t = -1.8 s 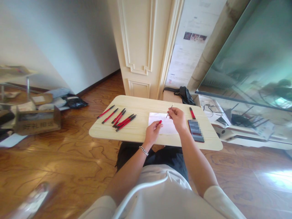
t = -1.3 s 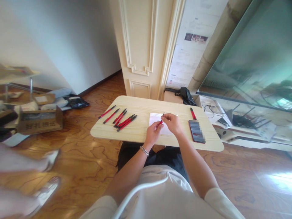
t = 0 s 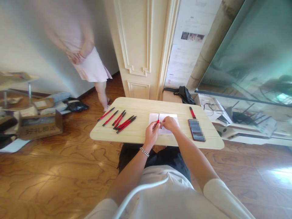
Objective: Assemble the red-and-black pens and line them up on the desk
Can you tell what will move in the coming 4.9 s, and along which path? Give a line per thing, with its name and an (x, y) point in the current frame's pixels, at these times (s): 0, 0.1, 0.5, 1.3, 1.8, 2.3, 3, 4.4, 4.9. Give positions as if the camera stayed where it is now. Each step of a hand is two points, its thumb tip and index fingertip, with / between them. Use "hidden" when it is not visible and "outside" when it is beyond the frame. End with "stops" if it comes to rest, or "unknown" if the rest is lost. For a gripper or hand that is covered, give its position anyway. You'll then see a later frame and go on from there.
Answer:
black pen tip section: hidden hidden hidden hidden hidden (161, 126) (165, 109) (161, 119) (161, 119)
right hand: (161, 124)/(163, 124) (160, 125)/(164, 123) (164, 124)/(164, 124) (164, 110)/(163, 109) (160, 116)/(160, 116) (160, 123)/(162, 126) (167, 105)/(167, 102) (162, 113)/(160, 114) (161, 114)/(160, 116)

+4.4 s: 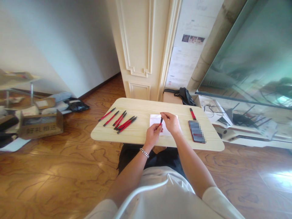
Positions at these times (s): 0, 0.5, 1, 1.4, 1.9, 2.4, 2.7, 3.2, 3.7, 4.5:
red-and-black pen: (161, 125) (160, 125) (161, 125) (161, 124) (161, 124) (161, 124) (161, 124) (161, 124) (157, 125) (178, 125)
black pen tip section: (162, 120) (161, 120) (162, 120) (162, 120) (162, 121) (162, 121) (162, 122) (162, 122) (149, 122) (172, 130)
right hand: (162, 114)/(161, 115) (162, 115)/(161, 117) (164, 115)/(161, 117) (164, 116)/(162, 117) (163, 117)/(163, 118) (164, 116)/(161, 116) (163, 117)/(163, 118) (163, 117)/(163, 120) (169, 119)/(166, 120) (191, 117)/(183, 119)

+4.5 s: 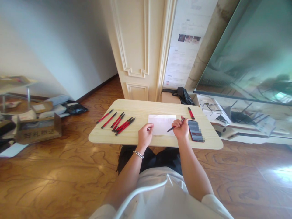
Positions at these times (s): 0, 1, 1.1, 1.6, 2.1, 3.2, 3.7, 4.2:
red-and-black pen: (176, 125) (177, 128) (177, 128) (176, 125) (171, 122) (174, 122) (179, 123) (179, 120)
black pen tip section: (170, 130) (170, 133) (170, 133) (169, 128) (164, 123) (166, 125) (172, 129) (173, 126)
right hand: (189, 117)/(182, 119) (185, 120)/(182, 123) (184, 120)/(182, 123) (184, 115)/(177, 119) (169, 118)/(167, 122) (173, 117)/(170, 121) (190, 117)/(182, 122) (189, 113)/(186, 113)

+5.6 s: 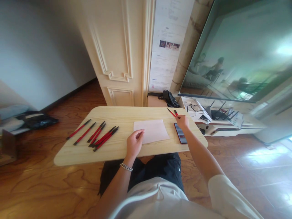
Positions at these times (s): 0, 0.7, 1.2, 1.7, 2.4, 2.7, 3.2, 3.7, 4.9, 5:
red-and-black pen: (106, 139) (106, 139) (106, 139) (106, 139) (106, 139) (106, 139) (109, 137) (149, 136) (154, 136) (156, 135)
left hand: (144, 133)/(145, 131) (144, 134)/(144, 132) (144, 135)/(144, 132) (144, 135)/(144, 132) (135, 136)/(136, 133) (108, 141)/(110, 139) (106, 144)/(105, 146) (149, 138)/(151, 142) (142, 138)/(142, 137) (142, 138)/(143, 137)
right hand: (177, 118)/(175, 118) (174, 117)/(176, 116) (176, 118)/(178, 116) (177, 117)/(179, 116) (177, 118)/(180, 118) (170, 116)/(172, 116) (158, 131)/(159, 132) (150, 136)/(148, 137) (150, 129)/(154, 130) (151, 128)/(154, 130)

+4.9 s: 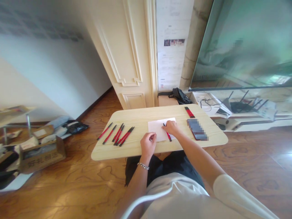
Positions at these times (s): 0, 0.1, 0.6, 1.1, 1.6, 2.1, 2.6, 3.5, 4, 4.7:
red-and-black pen: (167, 133) (169, 132) (163, 130) (163, 133) stops
left hand: (156, 135)/(156, 134) (157, 135)/(157, 134) (165, 133)/(164, 133) (163, 134)/(164, 136) (164, 133)/(167, 135) (165, 133)/(167, 134) (164, 133)/(167, 134) (164, 133)/(167, 133) (164, 133)/(165, 130) (164, 134)/(165, 131)
right hand: (163, 127)/(167, 127) (164, 126)/(167, 127) (163, 124)/(161, 126) (163, 122)/(160, 126) (165, 123)/(162, 125) (165, 123)/(162, 124) (164, 124)/(164, 125) (164, 124)/(162, 124) (164, 125)/(163, 124) (166, 119)/(165, 117)

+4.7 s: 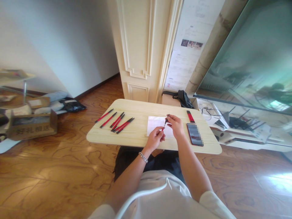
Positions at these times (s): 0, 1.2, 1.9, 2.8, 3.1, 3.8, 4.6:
red-and-black pen: (162, 130) (159, 133) (160, 134) (160, 134) (161, 135) (159, 137) (157, 136)
black pen tip section: (167, 120) (159, 126) stops
thin pen refill: hidden hidden hidden (169, 119) (165, 127) hidden hidden
left hand: (164, 131)/(165, 129) (160, 128)/(161, 127) (161, 129)/(161, 127) (163, 130)/(163, 128) (162, 129)/(163, 128) (160, 129)/(159, 124) (161, 129)/(160, 124)
right hand: (169, 117)/(167, 115) (162, 120)/(161, 122) (163, 127)/(163, 129) (169, 117)/(168, 118) (166, 126)/(165, 128) (160, 126)/(160, 133) (161, 126)/(160, 128)

